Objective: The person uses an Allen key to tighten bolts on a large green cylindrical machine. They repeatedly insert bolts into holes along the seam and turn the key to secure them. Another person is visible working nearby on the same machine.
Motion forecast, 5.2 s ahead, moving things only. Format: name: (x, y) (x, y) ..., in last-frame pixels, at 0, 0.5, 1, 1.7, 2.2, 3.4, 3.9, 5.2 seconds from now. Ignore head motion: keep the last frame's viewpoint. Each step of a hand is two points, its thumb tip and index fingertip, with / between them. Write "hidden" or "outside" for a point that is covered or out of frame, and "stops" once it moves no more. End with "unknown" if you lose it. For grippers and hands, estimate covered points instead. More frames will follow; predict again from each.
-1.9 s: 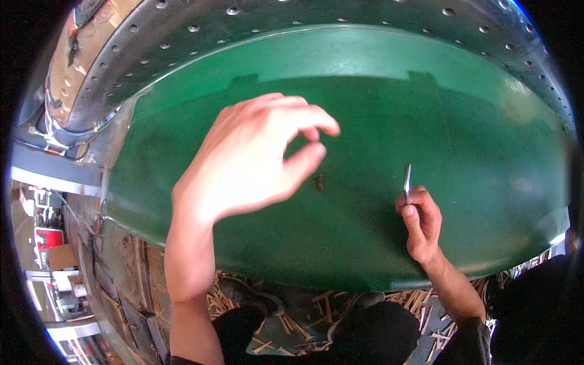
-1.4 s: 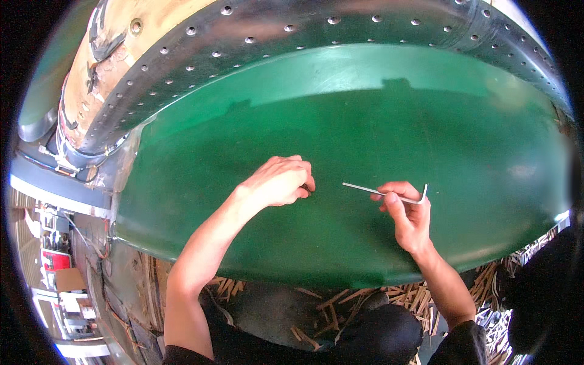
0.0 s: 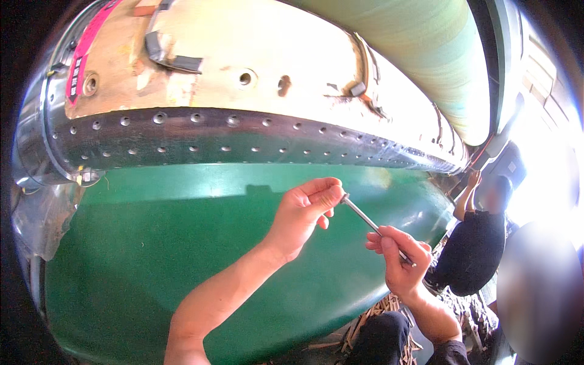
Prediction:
silver L-shaped Allen key: (378, 230) (355, 147) (307, 88) (314, 97) (310, 88) (310, 79) (283, 83) (304, 88)
dark socket-head bolt: (344, 197) (297, 100) (271, 78) (250, 78) (250, 79) (241, 78) (230, 80) (244, 78)
left hand: (338, 188)/(342, 187) (298, 97)/(331, 99) (258, 77)/(300, 72) (282, 78)/(305, 86) (272, 73)/(298, 79) (270, 67)/(300, 81) (265, 67)/(297, 82) (282, 74)/(310, 83)
right hand: (384, 238)/(379, 228) (365, 161)/(355, 142) (312, 91)/(309, 84) (357, 150)/(328, 80) (339, 78)/(329, 97) (361, 96)/(343, 55) (342, 128)/(265, 85) (345, 106)/(309, 61)

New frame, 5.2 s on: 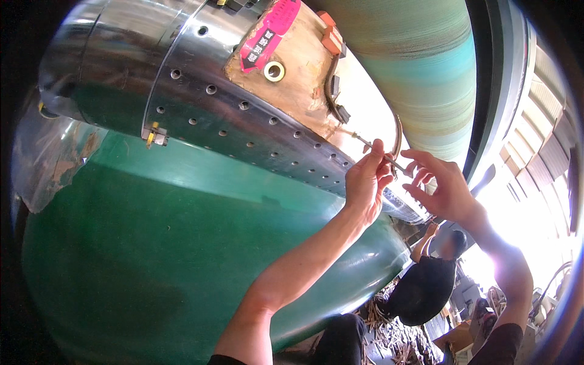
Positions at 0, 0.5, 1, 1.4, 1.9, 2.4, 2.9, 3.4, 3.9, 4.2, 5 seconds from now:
silver L-shaped Allen key: (389, 160) (391, 157) (391, 156) (392, 153) (389, 162) (384, 156) (384, 162) (382, 142) (380, 138) (380, 148) (375, 160)
left hand: (374, 143)/(385, 154) (373, 140)/(383, 150) (375, 143)/(382, 148) (375, 139)/(383, 145) (371, 139)/(377, 147) (365, 131)/(378, 142) (363, 143)/(378, 151) (379, 182)/(386, 192) (380, 188)/(386, 200) (437, 254)/(428, 264) (439, 345)/(425, 339)
right hand: (411, 180)/(404, 153) (405, 173)/(401, 157) (414, 171)/(402, 151) (411, 156)/(396, 153) (407, 188)/(399, 167) (371, 176)/(396, 160) (386, 166)/(388, 160) (394, 142)/(386, 136) (394, 140)/(381, 131) (379, 146)/(377, 148) (369, 158)/(370, 163)

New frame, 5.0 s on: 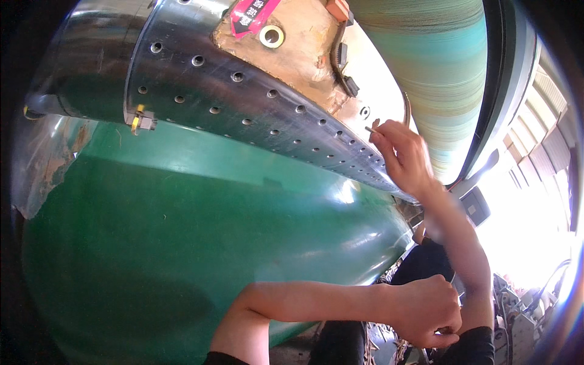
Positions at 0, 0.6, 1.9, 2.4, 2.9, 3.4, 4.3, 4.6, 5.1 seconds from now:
silver L-shaped Allen key: (383, 138) (391, 105) (370, 146) (376, 108) (387, 109) (377, 109) (378, 133) (365, 130) (360, 133)
dark socket-head bolt: (365, 112) (364, 112) (360, 110) (351, 108) (362, 110) (357, 106) (361, 115) (346, 109) (346, 107)
left hand: (447, 339)/(433, 332) (444, 329)/(430, 324) (432, 318)/(416, 310) (436, 325)/(422, 319) (437, 321)/(423, 316) (435, 321)/(422, 317) (432, 326)/(412, 318) (419, 301)/(404, 295) (418, 244)/(397, 242)
right hand: (376, 135)/(377, 141) (378, 121)/(382, 122) (375, 123)/(367, 144) (373, 123)/(375, 121) (375, 122)/(379, 121) (384, 121)/(390, 123) (378, 131)/(372, 146) (358, 124)/(355, 138) (367, 137)/(358, 152)

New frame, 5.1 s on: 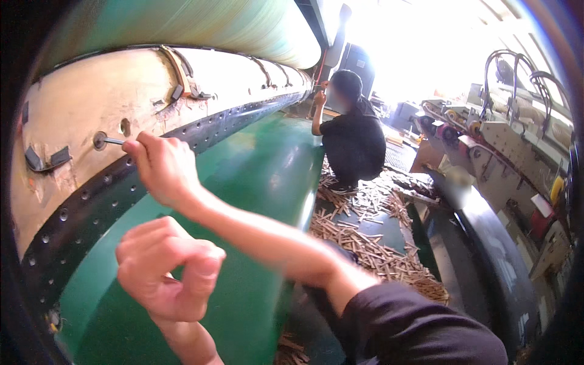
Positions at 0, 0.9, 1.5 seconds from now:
silver L-shaped Allen key: (128, 144) (142, 130) (259, 154)
left hand: (217, 240)/(206, 244) (166, 186)/(188, 199) (263, 155)/(260, 168)
right hand: (133, 141)/(146, 156) (141, 130)/(152, 146) (375, 291)/(376, 287)

